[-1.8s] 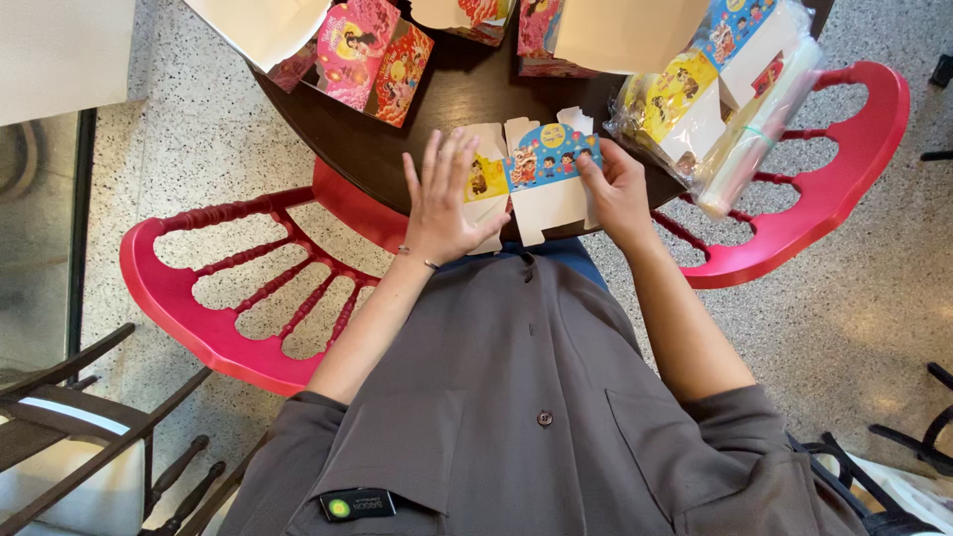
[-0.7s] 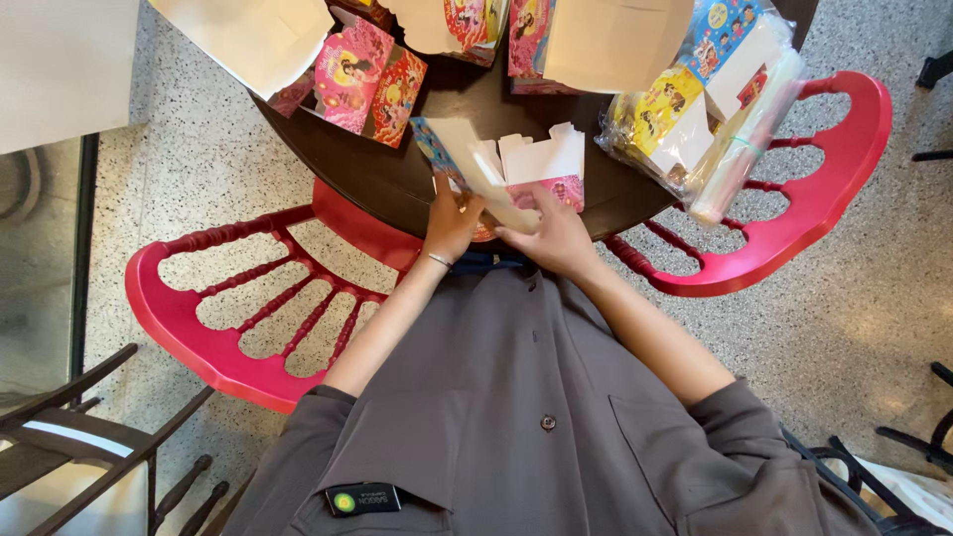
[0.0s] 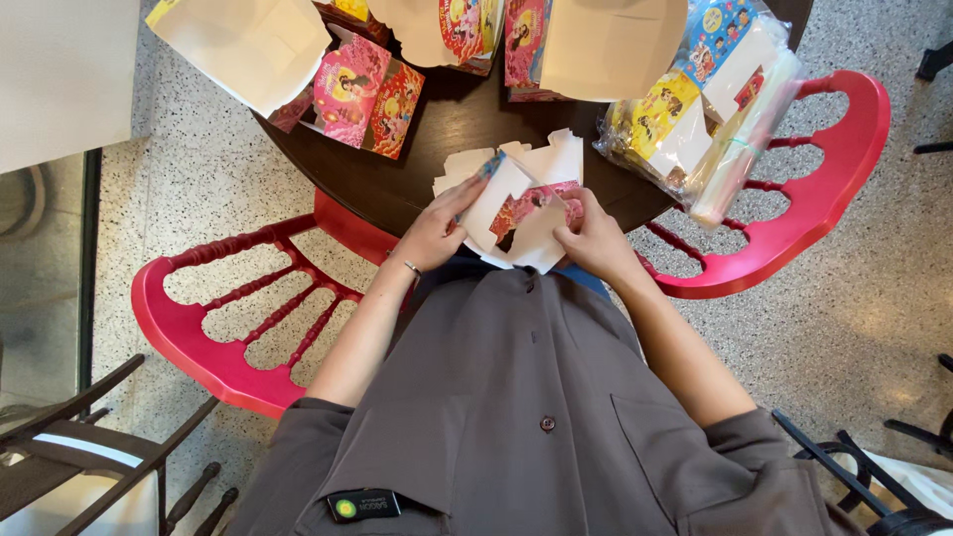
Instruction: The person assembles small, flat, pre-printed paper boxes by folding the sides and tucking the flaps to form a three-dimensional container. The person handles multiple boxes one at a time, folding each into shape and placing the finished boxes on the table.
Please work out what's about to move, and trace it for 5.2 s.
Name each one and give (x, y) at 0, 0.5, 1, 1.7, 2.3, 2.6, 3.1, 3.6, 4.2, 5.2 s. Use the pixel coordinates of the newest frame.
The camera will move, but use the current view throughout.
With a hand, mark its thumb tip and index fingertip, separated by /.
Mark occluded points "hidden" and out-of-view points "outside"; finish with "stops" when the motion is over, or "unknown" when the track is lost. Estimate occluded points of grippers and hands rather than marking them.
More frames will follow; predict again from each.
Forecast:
printed paper box: (521, 216) (506, 238) (504, 186) (488, 217) (493, 214) (492, 213) (496, 208) stops
left hand: (459, 226)/(485, 177) (443, 249)/(473, 223) (464, 188)/(458, 169) (450, 198)/(455, 171) (484, 191)/(485, 168) (482, 185)/(482, 173) (477, 222)/(456, 179) (471, 194)/(457, 160) (483, 206)/(454, 154) (485, 219)/(475, 234)
right hand: (561, 231)/(567, 199) (580, 253)/(554, 218) (557, 205)/(554, 195) (534, 194)/(528, 183) (519, 192)/(516, 167) (515, 183)/(520, 171) (529, 224)/(537, 229) (528, 200)/(533, 225) (530, 200)/(544, 222) (520, 223)/(528, 237)

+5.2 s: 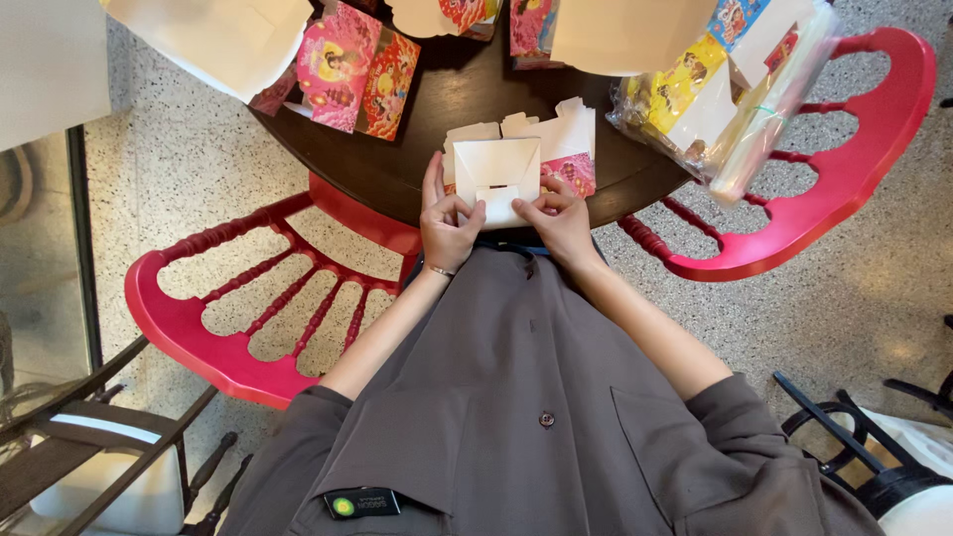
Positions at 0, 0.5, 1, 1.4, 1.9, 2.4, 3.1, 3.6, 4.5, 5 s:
printed paper box: (496, 182) (495, 181) (500, 178) (496, 177) (488, 192) outside (192, 48) (208, 60) stops
printed paper box: (551, 152) (551, 152) (551, 152) (551, 152) (551, 152) (551, 152) (551, 152) (551, 152) (501, 181) (454, 195)
left hand: (482, 204)/(472, 220) (484, 195)/(464, 209) (490, 211)/(448, 166) (491, 201)/(446, 164) (478, 211)/(439, 159) (328, 165)/(289, 118) (185, 92)/(172, 47) (189, 126)/(183, 90) (476, 221)/(460, 165) (505, 202)/(427, 148)
right hand: (519, 208)/(528, 221) (519, 196)/(542, 212) (529, 202)/(551, 157) (523, 183)/(538, 148) (550, 178)/(550, 159) (393, 39)/(353, 13) (277, 108)/(248, 102) (391, 136)/(376, 109) (537, 199)/(534, 177) (525, 217)/(528, 208)

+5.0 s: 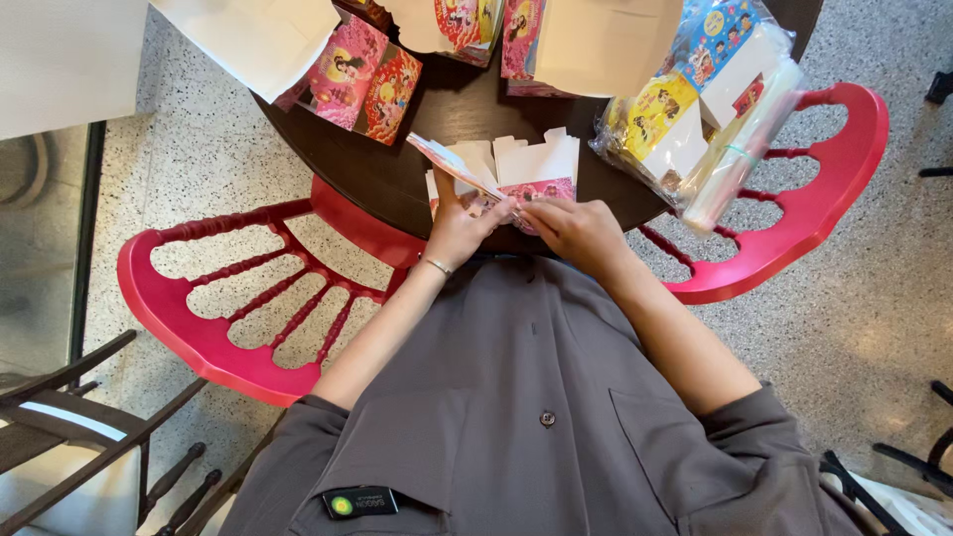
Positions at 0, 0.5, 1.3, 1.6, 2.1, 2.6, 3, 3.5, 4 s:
printed paper box: (465, 173) (502, 209) (519, 216) (518, 207) (510, 190) (511, 160) (497, 181) (487, 199) (492, 201)
left hand: (507, 200)/(436, 145) (465, 212)/(453, 147) (470, 239)/(490, 218) (458, 221)/(459, 167) (494, 207)/(478, 162) (495, 236)/(497, 216) (477, 227)/(472, 212) (446, 187)/(441, 150) (466, 190)/(460, 174)
right hand: (525, 213)/(529, 206) (558, 200)/(571, 200) (585, 212)/(583, 203) (588, 207)/(585, 180) (551, 220)/(555, 183) (585, 197)/(570, 180) (532, 167)/(541, 119) (534, 189)/(520, 157) (521, 181)/(527, 168)

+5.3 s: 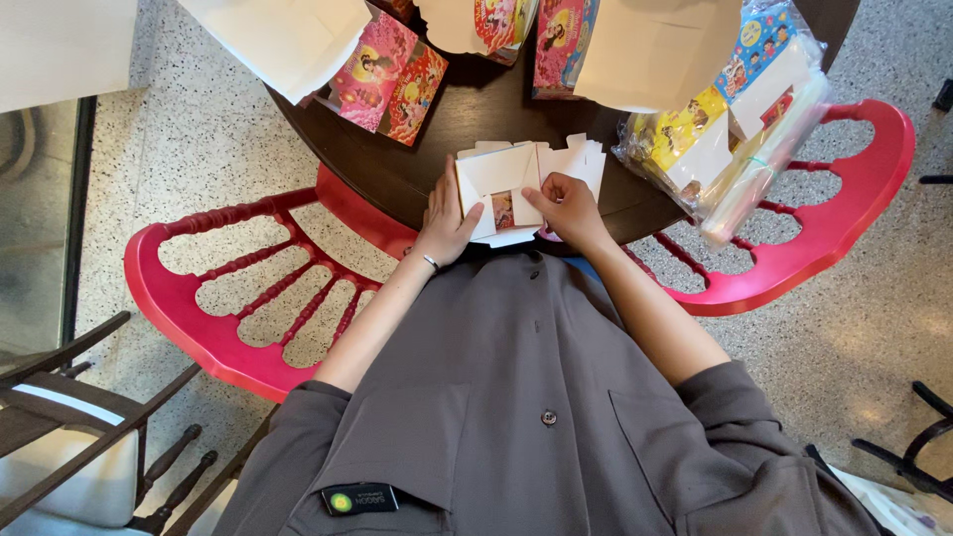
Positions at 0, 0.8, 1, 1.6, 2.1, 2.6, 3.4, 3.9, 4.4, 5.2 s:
printed paper box: (499, 194) (495, 190) (500, 190) (506, 189) (492, 194) (506, 178) outside (658, 60) stops
printed paper box: (557, 167) (557, 167) (557, 167) (557, 167) (557, 167) (557, 167) (557, 167) (557, 167) (542, 191) (529, 188)
left hand: (483, 205)/(447, 155) (479, 220)/(476, 229) (485, 215)/(477, 230) (490, 206)/(467, 220) (480, 196)/(446, 169) (484, 195)/(456, 165) (484, 209)/(470, 173) (487, 248)/(497, 190) (498, 236)/(498, 176) (495, 205)/(437, 153)
right hand: (527, 191)/(545, 207) (525, 226)/(528, 227) (522, 218)/(529, 228) (520, 210)/(538, 222) (516, 209)/(543, 171) (516, 199)/(547, 154) (626, 80)/(614, 60) unknown

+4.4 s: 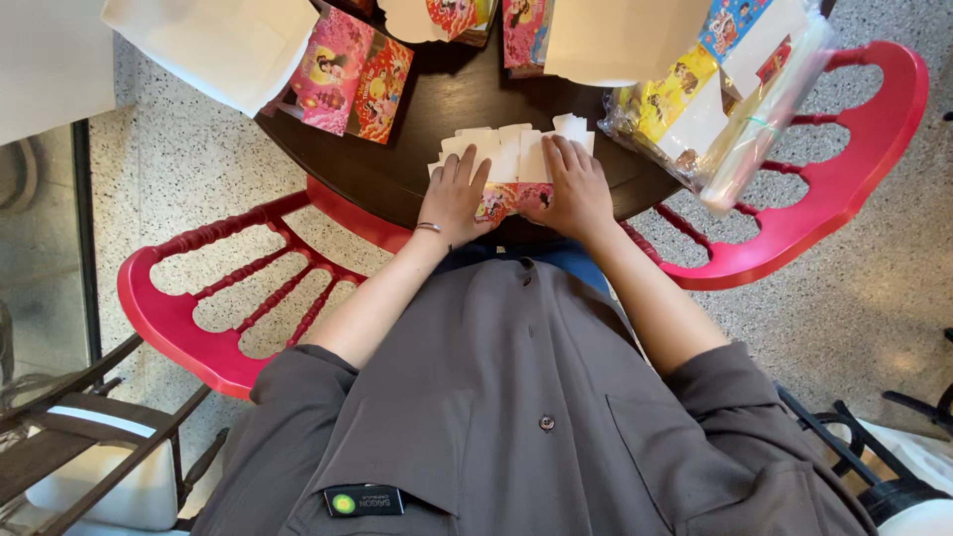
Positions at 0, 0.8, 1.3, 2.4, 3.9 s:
printed paper box: (514, 173) (489, 162) (466, 192) (512, 202) (498, 202)
left hand: (490, 223)/(485, 161) (481, 191)/(417, 144) (489, 204)/(448, 153) (489, 274)/(495, 203) (453, 209)/(454, 143)
right hand: (522, 205)/(546, 133) (541, 194)/(551, 191) (523, 214)/(527, 206) (550, 138)/(555, 128) (532, 185)/(517, 164)

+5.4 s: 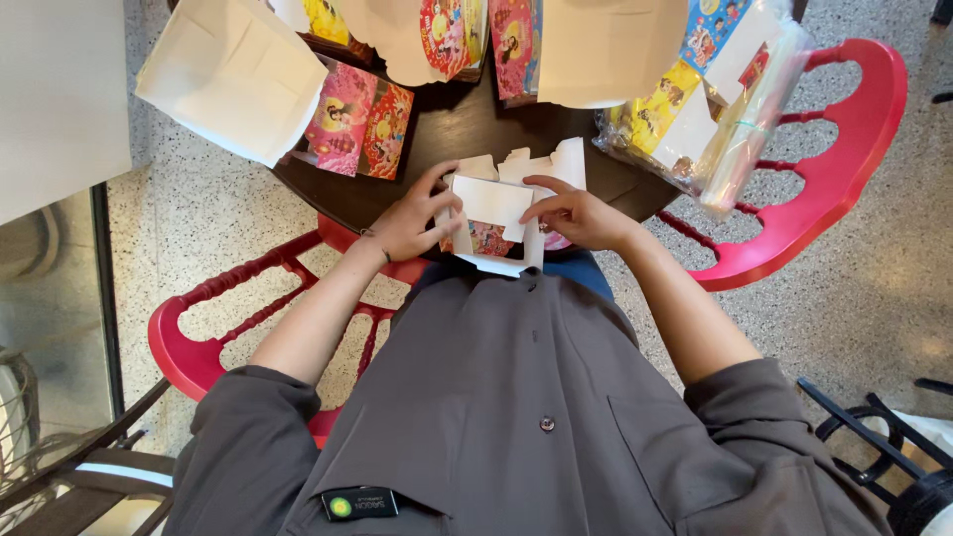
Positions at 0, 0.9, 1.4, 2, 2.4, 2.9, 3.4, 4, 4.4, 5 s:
printed paper box: (496, 223) (500, 210) (502, 223) (491, 223) (489, 220) (489, 221) (482, 215) (483, 199) stops
left hand: (458, 222)/(458, 208) (487, 247)/(487, 202) (482, 227)/(483, 184) (470, 217)/(446, 174) (473, 221)/(443, 171) (467, 210)/(443, 173) (453, 263)/(454, 249) (470, 233)/(470, 239) (469, 215)/(462, 234) (464, 209)/(430, 186)
right hand: (548, 222)/(524, 221) (533, 203)/(538, 194) (541, 236)/(541, 205) (506, 228)/(538, 178) (505, 232)/(539, 179) (507, 222)/(537, 177) (533, 275)/(516, 247) (519, 217)/(517, 228) (503, 205)/(516, 226) (494, 208)/(518, 221)

